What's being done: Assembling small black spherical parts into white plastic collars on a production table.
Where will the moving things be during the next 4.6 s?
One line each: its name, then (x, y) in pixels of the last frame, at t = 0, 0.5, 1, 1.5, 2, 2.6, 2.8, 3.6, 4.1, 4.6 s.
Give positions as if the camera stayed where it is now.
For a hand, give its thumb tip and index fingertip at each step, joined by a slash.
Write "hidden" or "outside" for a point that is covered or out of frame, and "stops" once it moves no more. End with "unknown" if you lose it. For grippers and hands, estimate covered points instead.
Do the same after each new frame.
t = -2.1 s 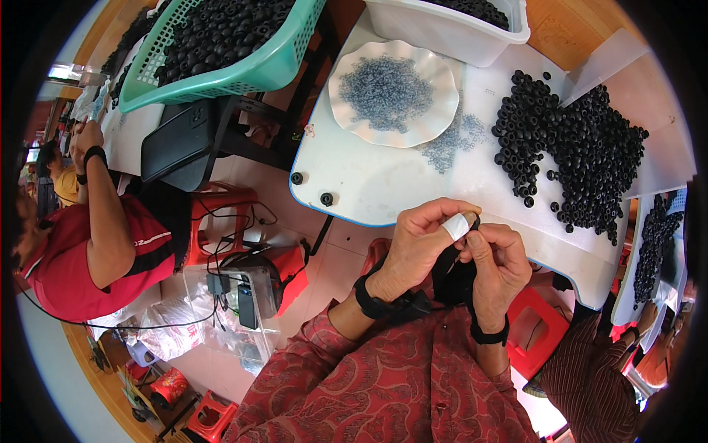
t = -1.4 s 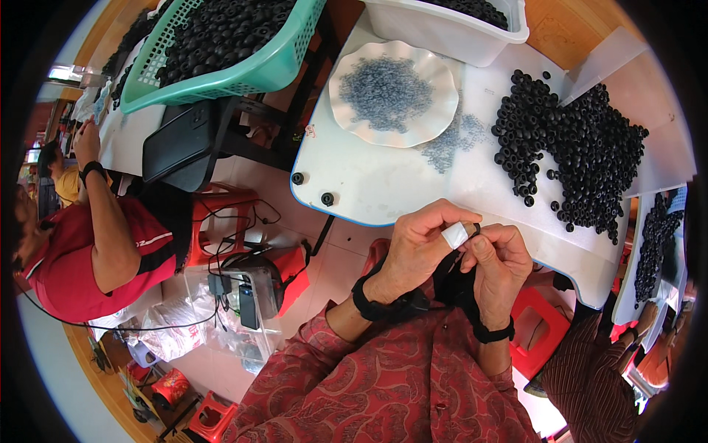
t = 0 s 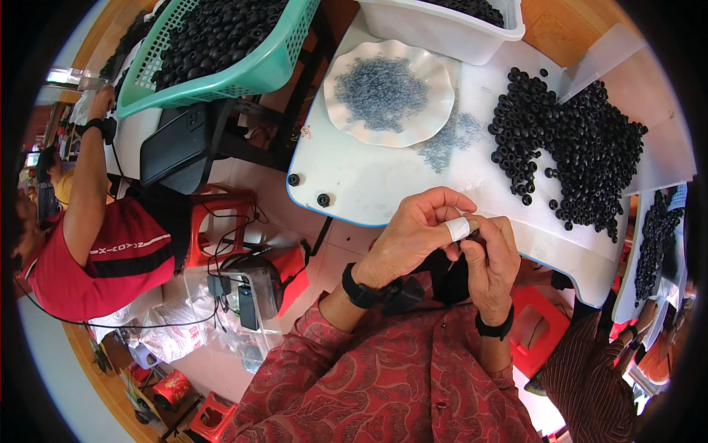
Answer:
black round plastic part: (473, 233) (486, 235) (484, 238) (487, 239) (485, 236) (488, 240) (485, 240) (484, 238) (492, 241) (498, 268)
left hand: (468, 223)/(474, 208) (481, 267)/(491, 207) (480, 267)/(493, 216) (487, 268)/(498, 215) (484, 266)/(493, 216) (475, 248)/(494, 228) (472, 248)/(492, 230) (477, 243)/(487, 226) (485, 249)/(497, 231) (491, 268)/(506, 254)
right hand: (461, 238)/(471, 214) (475, 242)/(482, 222) (477, 246)/(483, 226) (484, 250)/(486, 225) (487, 250)/(484, 225) (509, 234)/(479, 228) (507, 235)/(477, 231) (503, 227)/(484, 243) (512, 234)/(493, 247) (516, 257)/(495, 259)

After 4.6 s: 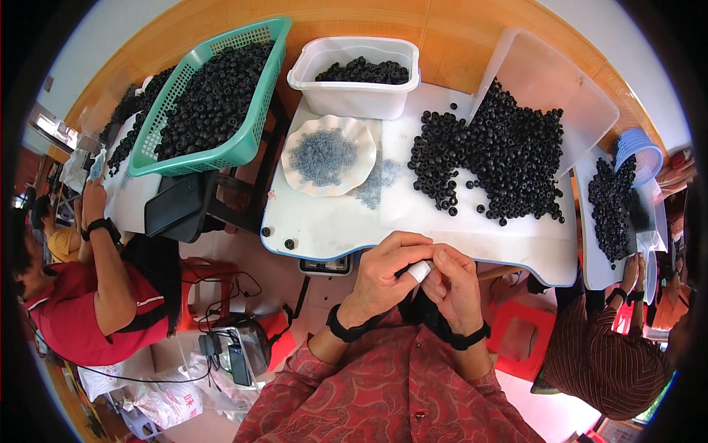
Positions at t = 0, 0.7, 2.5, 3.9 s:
black round plastic part: (430, 262) (440, 264) (435, 279) (445, 285)
left hand: (426, 265)/(433, 249) (431, 271)/(438, 255) (439, 310)/(455, 254) (446, 314)/(465, 264)
right hand: (442, 249)/(426, 256) (454, 254)/(433, 263) (430, 285)/(427, 283) (431, 291)/(437, 280)

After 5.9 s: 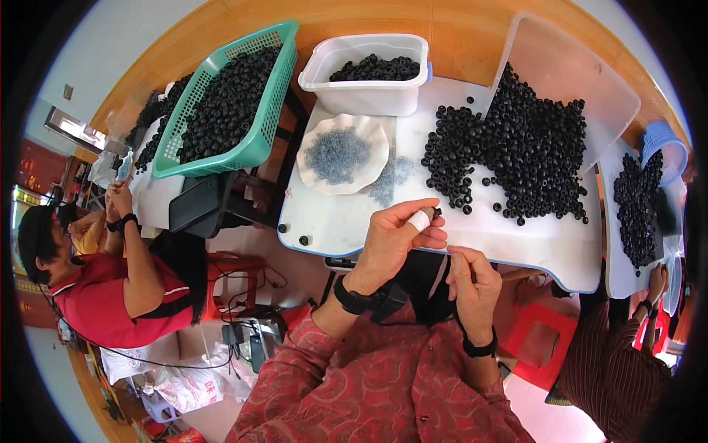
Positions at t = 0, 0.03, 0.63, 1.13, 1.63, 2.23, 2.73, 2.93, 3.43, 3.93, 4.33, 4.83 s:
left hand: (424, 215)/(436, 198) (423, 212)/(435, 196) (390, 76)/(396, 78) (445, 213)/(449, 202) (447, 214)/(444, 204) (442, 217)/(451, 199) (442, 214)/(444, 204) (442, 214)/(446, 204) (433, 211)/(440, 202) (430, 218)/(438, 209) stops
right hand: (456, 257)/(449, 250) (456, 258)/(449, 251) (462, 252)/(456, 247) (462, 245)/(458, 244) (465, 242)/(464, 239) (472, 214)/(475, 202) (475, 211)/(479, 203) (475, 215)/(476, 206) (476, 211)/(473, 192) (477, 215)/(480, 202) (465, 218)/(465, 207) (455, 206)/(461, 195)

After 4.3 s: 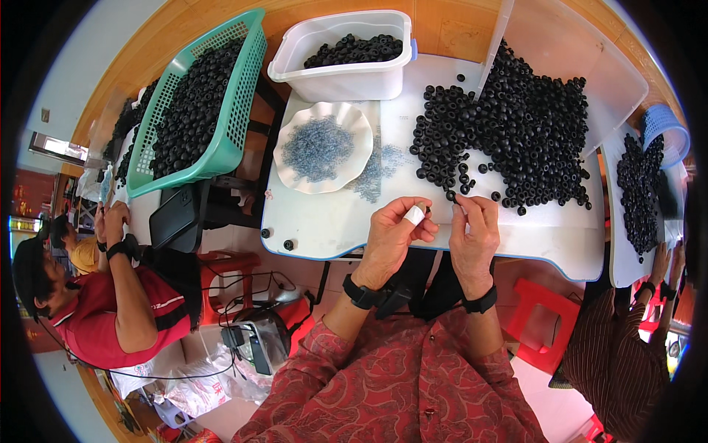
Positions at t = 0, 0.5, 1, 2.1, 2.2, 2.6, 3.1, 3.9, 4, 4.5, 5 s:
black round plastic part: hidden hidden hidden hidden hidden hidden hidden (495, 196) (495, 196) (491, 200) (457, 212)
right hand: (461, 209)/(461, 197) (450, 195)/(456, 184) (450, 191)/(458, 182) (438, 197)/(446, 185) (438, 202)/(444, 190) (438, 208)/(445, 186) (462, 214)/(473, 195) (499, 210)/(503, 198) (501, 207)/(509, 193) (489, 205)/(497, 197) (453, 219)/(459, 201)

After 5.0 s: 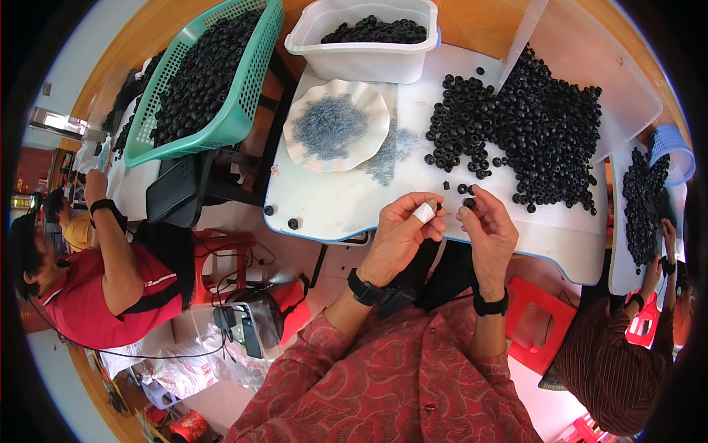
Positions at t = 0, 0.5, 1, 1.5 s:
black round plastic part: (438, 206) (421, 195) hidden hidden
black round plastic part: (469, 203) (465, 202) (463, 204) (411, 211)
left hand: (430, 205)/(440, 197) (426, 194)/(432, 182) (428, 201)/(441, 183) (406, 217)/(411, 201)
right hand: (464, 210)/(472, 193) (466, 210)/(466, 190) (469, 209)/(461, 195) (417, 214)/(409, 214)

